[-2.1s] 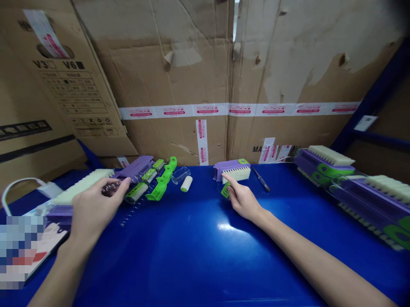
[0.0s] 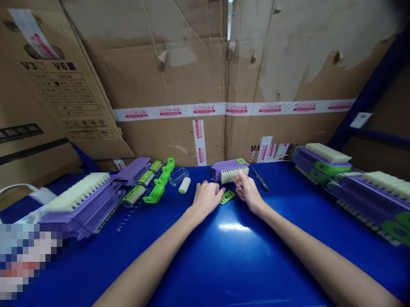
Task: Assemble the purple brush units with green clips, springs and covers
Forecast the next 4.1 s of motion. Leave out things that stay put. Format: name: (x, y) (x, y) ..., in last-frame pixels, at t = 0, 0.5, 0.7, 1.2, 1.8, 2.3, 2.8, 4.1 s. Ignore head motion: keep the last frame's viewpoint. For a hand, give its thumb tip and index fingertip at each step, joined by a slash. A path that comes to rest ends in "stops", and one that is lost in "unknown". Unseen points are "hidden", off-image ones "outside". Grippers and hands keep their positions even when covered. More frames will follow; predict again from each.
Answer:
flat green plastic clip: (227, 197) (225, 196) (223, 193) (216, 188) (218, 185) (219, 184) (219, 185) (223, 189)
left hand: (223, 190)/(219, 197) (230, 198)/(222, 195) (224, 196)/(223, 192) (224, 187)/(225, 185) (227, 191)/(226, 182) (221, 184)/(220, 171) (219, 184)/(220, 173) (222, 188)/(223, 176)
right hand: (239, 169)/(236, 182) (233, 173)/(232, 180) (230, 175)/(230, 179) (227, 180)/(228, 180) (227, 182)/(228, 181) (225, 186)/(227, 181) stops

